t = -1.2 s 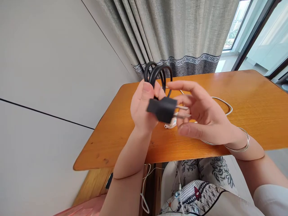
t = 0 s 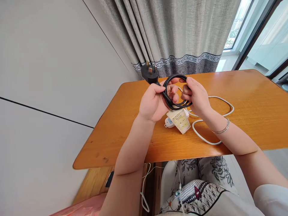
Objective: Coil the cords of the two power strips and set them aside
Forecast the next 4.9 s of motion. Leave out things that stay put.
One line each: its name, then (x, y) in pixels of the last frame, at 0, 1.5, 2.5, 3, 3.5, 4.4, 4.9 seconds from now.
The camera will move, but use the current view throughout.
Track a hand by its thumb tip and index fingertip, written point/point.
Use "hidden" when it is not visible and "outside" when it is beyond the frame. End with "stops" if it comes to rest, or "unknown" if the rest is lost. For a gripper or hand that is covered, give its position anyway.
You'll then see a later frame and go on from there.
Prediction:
cream power strip with black cord: (180, 121) (170, 100) (188, 82) (186, 84) (186, 83) (191, 76) (192, 76)
left hand: (164, 79)/(173, 76) (135, 74)/(133, 72) (165, 77)/(171, 83) (170, 80)/(177, 84) (164, 74)/(172, 79) (188, 93)/(179, 80) (189, 90)/(181, 83)
right hand: (184, 69)/(180, 82) (185, 110)/(173, 93) (193, 68)/(193, 51) (183, 80)/(179, 83) (188, 71)/(180, 77) (197, 67)/(186, 69) (198, 66)/(187, 68)

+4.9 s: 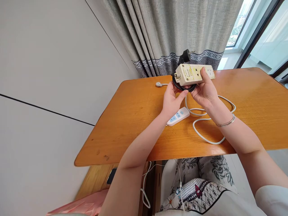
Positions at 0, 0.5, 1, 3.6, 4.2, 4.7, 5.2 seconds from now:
cream power strip with black cord: (194, 74) (196, 73) (194, 75) hidden (246, 78) stops
white power strip with blue sockets and white cord: (178, 116) (178, 116) (178, 116) (178, 116) (177, 119) (169, 118) (166, 115)
left hand: (190, 88)/(182, 81) (167, 78)/(181, 85) (164, 72)/(180, 79) (189, 99)/(189, 98) (189, 117)/(187, 108) (177, 114)/(179, 107) (187, 100)/(184, 103)
right hand: (200, 63)/(189, 65) (200, 64)/(187, 69) (193, 69)/(189, 70) unknown

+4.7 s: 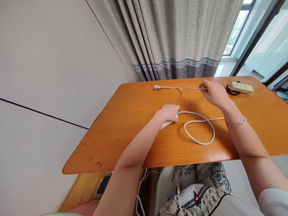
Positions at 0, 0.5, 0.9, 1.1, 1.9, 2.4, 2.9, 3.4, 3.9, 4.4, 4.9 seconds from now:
white power strip with blue sockets and white cord: (167, 122) (166, 120) (158, 103) (154, 101) (172, 104) (163, 94) (176, 103) (180, 118) (183, 131) (185, 125) (179, 117)
left hand: (176, 119)/(178, 112) (186, 105)/(184, 108) (151, 80)/(147, 77) (151, 82)/(145, 75) (141, 71)/(146, 69) (132, 65)/(143, 70) (178, 79)/(178, 88) (190, 90)/(185, 104) (178, 80)/(172, 99) (158, 75)/(163, 89) (130, 66)/(141, 84)
right hand: (202, 90)/(199, 88) (191, 94)/(190, 95) (194, 94)/(190, 92) (210, 75)/(209, 74) (184, 99)/(186, 86) (186, 106)/(185, 97) (182, 124)/(169, 107) (195, 94)/(190, 88) (203, 83)/(194, 93) (196, 82)/(183, 87) (179, 108)/(172, 98)

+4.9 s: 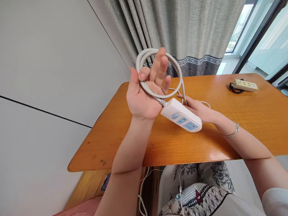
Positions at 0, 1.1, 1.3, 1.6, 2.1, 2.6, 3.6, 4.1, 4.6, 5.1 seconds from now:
white power strip with blue sockets and white cord: (182, 116) (156, 84) (162, 84) (178, 118) (182, 136) (184, 132) (163, 99) (175, 99) (184, 110) (186, 129)
left hand: (132, 64)/(143, 82) (163, 79)/(160, 85) (168, 82)/(167, 84) (185, 84)/(182, 100) (167, 77)/(171, 99) (147, 71)/(160, 90) (96, 65)/(127, 80) (159, 83)/(165, 87) (187, 91)/(179, 100) (188, 98)/(182, 102)
right hand: (181, 107)/(174, 97) (182, 120)/(166, 104) (185, 123)/(170, 100) (204, 93)/(201, 84) (210, 81)/(191, 92) (196, 81)/(188, 95) (191, 104)/(187, 96) (186, 122)/(171, 116) (187, 133)/(170, 128) (198, 96)/(190, 87)

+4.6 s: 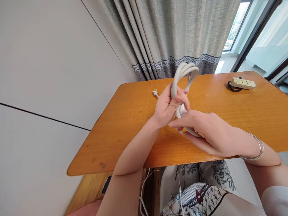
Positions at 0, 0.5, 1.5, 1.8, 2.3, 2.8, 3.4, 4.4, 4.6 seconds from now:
white power strip with blue sockets and white cord: (182, 111) (184, 130) (178, 125) (178, 125) (177, 121) (180, 121) (172, 106) (171, 104) (164, 98)
left hand: (184, 92)/(177, 100) (185, 99)/(180, 102) (177, 76)/(179, 98) (180, 75)/(179, 99) (163, 72)/(172, 87) (160, 75)/(174, 84) (120, 70)/(142, 78) (124, 77)/(148, 84) (122, 85)/(142, 84)
right hand: (185, 133)/(168, 130) (195, 96)/(187, 87) (197, 87)/(198, 102) (197, 87)/(194, 101) (200, 73)/(185, 88) (198, 76)/(179, 85) (181, 105)/(181, 87) (178, 120)/(172, 98) (170, 135)/(164, 128)

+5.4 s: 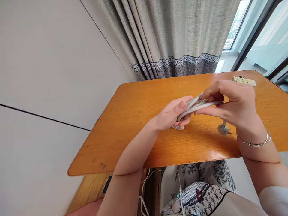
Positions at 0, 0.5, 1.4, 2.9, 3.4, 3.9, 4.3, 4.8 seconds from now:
white power strip with blue sockets and white cord: (179, 125) (185, 125) (180, 120) (197, 124) (189, 107) (189, 110) (191, 112) (192, 117)
left hand: (192, 98)/(191, 112) (144, 71)/(163, 89) (151, 69)/(168, 83) (186, 128)/(189, 118) (190, 120)/(177, 105) (191, 122)/(178, 105) (179, 104)/(183, 113) (179, 109)/(183, 110)
right hand: (194, 108)/(203, 104) (202, 77)/(191, 89) (185, 91)/(186, 94) (191, 108)/(194, 108) (185, 116)/(185, 113) (187, 113)/(185, 112) (189, 114)/(187, 114) (190, 119)/(185, 115)

